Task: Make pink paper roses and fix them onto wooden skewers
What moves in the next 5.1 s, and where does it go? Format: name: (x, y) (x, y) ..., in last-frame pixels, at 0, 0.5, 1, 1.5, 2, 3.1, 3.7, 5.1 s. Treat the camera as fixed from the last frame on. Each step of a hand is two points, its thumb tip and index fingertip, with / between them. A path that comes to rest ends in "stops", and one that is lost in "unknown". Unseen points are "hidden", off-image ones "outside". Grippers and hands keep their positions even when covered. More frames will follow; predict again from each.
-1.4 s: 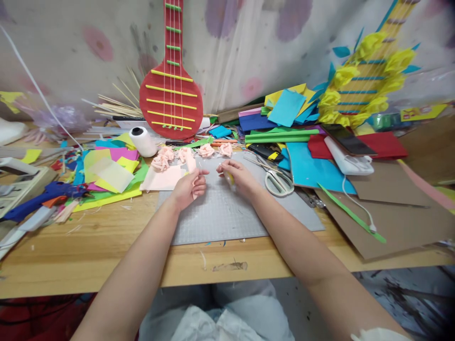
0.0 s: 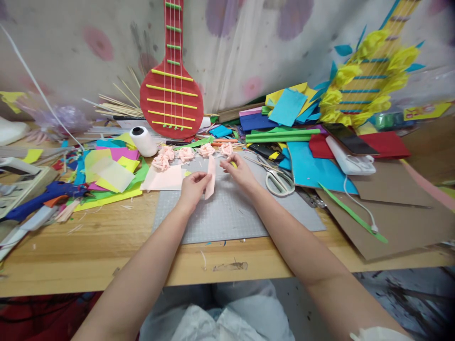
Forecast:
small yellow tape roll: (233, 166) (229, 171) (225, 177) (225, 177) (226, 177) hidden hidden hidden
right hand: (220, 163)/(227, 165) (216, 176)/(219, 180) (216, 176)/(219, 181) (214, 177)/(220, 180) (212, 176)/(220, 181) (220, 177)/(219, 181) (220, 177)/(222, 178) (213, 176)/(215, 179)

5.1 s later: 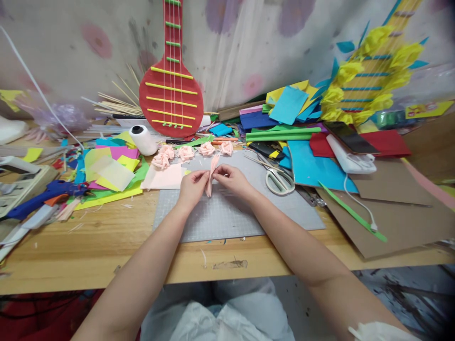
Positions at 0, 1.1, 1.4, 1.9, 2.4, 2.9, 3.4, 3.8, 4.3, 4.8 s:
folded pink paper strip: (211, 175) (209, 177) (210, 178) (207, 175) (208, 175) (208, 172) (204, 166) (204, 165) (206, 167) (204, 169)
left hand: (211, 173)/(213, 174) (210, 171)/(211, 176) (213, 171)/(211, 176) (211, 170)/(209, 174) (212, 170)/(211, 175) (208, 169)/(209, 172) (202, 168)/(205, 177) (202, 168)/(203, 178) (204, 170)/(207, 176) (206, 167)/(209, 174)
right hand: (213, 175)/(214, 177) (219, 177)/(215, 180) (217, 177)/(216, 181) (213, 176)/(213, 175) (212, 175)/(214, 176) (211, 173)/(211, 174) (214, 177)/(213, 170) (206, 191)/(210, 167) (212, 177)/(208, 175) (211, 177)/(208, 176)

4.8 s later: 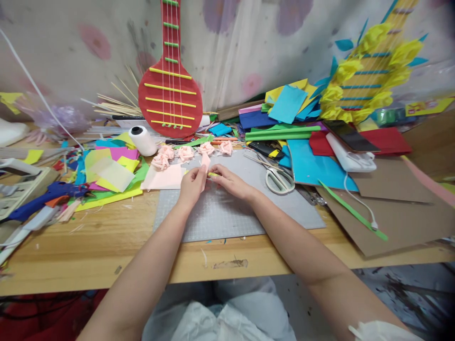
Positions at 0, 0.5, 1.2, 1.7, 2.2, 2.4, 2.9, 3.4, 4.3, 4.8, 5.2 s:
folded pink paper strip: (204, 169) (202, 171) (203, 169) (201, 160) (183, 167) (181, 167) (188, 161) (193, 166) (195, 168) stops
small yellow tape roll: (213, 175) (215, 176) (215, 177) (208, 174) (196, 177) (194, 178) (189, 183) (195, 187) stops
white-handled scissors: (275, 175) (275, 175) (275, 175) (275, 175) (276, 176) (274, 173) (240, 170) (232, 173) (238, 174) (241, 178) (244, 181)
left hand: (205, 167)/(209, 174) (204, 168)/(206, 174) (206, 171)/(204, 180) (202, 164)/(199, 170) (191, 166)/(188, 167) (188, 167)/(186, 168) (190, 167)/(190, 169) (193, 169)/(189, 170) (194, 172)/(196, 173) stops
right hand: (211, 177)/(207, 176) (215, 179)/(212, 176) (217, 182)/(214, 174) (271, 177)/(274, 174) (272, 182)/(278, 181) (272, 176)/(275, 177) (239, 180)/(241, 167) (230, 182)/(235, 174) (237, 183)/(243, 174) (244, 177)/(247, 170) (199, 194)/(197, 182)

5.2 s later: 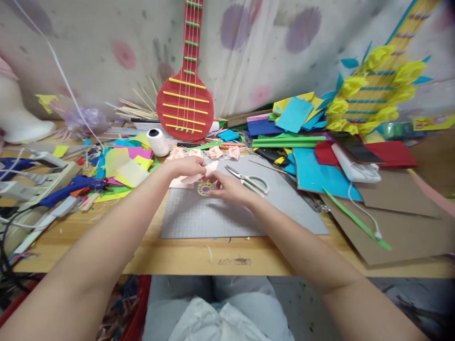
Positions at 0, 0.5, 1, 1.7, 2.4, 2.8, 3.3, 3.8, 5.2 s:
folded pink paper strip: (204, 171) (208, 167) (210, 163) (207, 171) (211, 173) (214, 174) (208, 172) stops
small yellow tape roll: (206, 188) (216, 179) (220, 178) (256, 152) (264, 154) stops
smartphone: (355, 147) (355, 147) (355, 147) (355, 147) (355, 147) (355, 147) (355, 147) (356, 141) (344, 152)
left hand: (203, 173)/(205, 174) (212, 177)/(208, 170) (216, 174)/(209, 165) (213, 162)/(212, 164) (212, 172)/(200, 169) (215, 172)/(203, 170) (212, 171)/(200, 168) (210, 168)/(197, 167) (209, 167)/(197, 167)
right hand: (208, 193)/(206, 182) (211, 181)/(214, 179) (219, 178)/(220, 178) (252, 153)/(253, 151) (217, 177)/(218, 169) (217, 174)/(225, 166) (251, 160)/(254, 155) (344, 150)/(360, 144) (361, 154)/(357, 147)

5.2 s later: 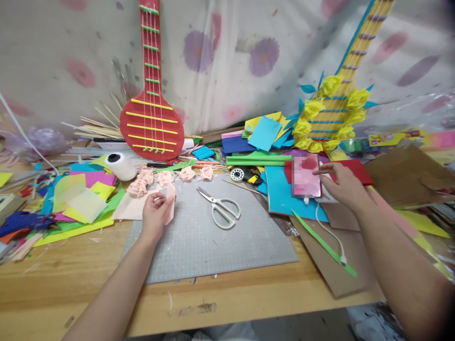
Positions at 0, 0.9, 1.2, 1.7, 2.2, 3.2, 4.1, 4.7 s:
folded pink paper strip: (169, 202) (166, 204) (167, 205) (166, 205) (166, 205) (172, 199) (180, 200) (178, 202)
left hand: (174, 198)/(162, 196) (172, 198)/(161, 196) (171, 199)/(161, 197) (171, 199)/(161, 197) (170, 199)/(161, 197) (177, 202)/(166, 195) (181, 209)/(174, 195) (179, 207)/(174, 191)
right hand: (323, 177)/(319, 170) (306, 185)/(298, 175) (310, 184)/(305, 175) (303, 186)/(299, 179) (315, 187)/(311, 180) (182, 198)/(183, 195) (185, 202)/(185, 182) (186, 203)/(177, 192)

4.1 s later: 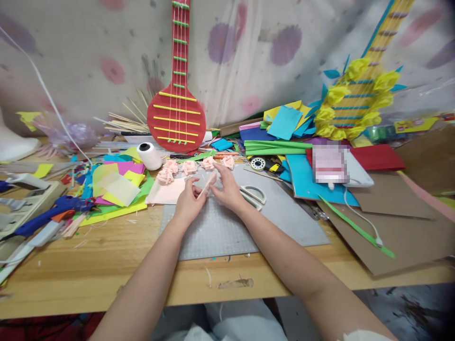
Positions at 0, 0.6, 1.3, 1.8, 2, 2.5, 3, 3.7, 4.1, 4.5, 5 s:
folded pink paper strip: (207, 185) (204, 187) (209, 189) (203, 197) (202, 199) (209, 191) (208, 192) (206, 192) (209, 191) (210, 190) (206, 190)
left hand: (209, 193)/(200, 180) (205, 192)/(200, 177) (209, 194)/(204, 177) (199, 198)/(208, 174) (199, 195)/(206, 175) (198, 193)/(202, 173) (203, 191)/(203, 178) (203, 189)/(203, 189) (211, 193)/(208, 185) (210, 192)/(208, 184) (205, 192)/(205, 187)
right hand: (211, 186)/(212, 167) (212, 188)/(203, 177) (214, 188)/(212, 186) (211, 196)/(206, 197) (210, 197)/(205, 197) (214, 190)/(210, 189) (213, 190)/(209, 188) (208, 191)/(208, 189) (211, 188)/(209, 188) (212, 187)/(210, 187) (207, 191)/(206, 188)

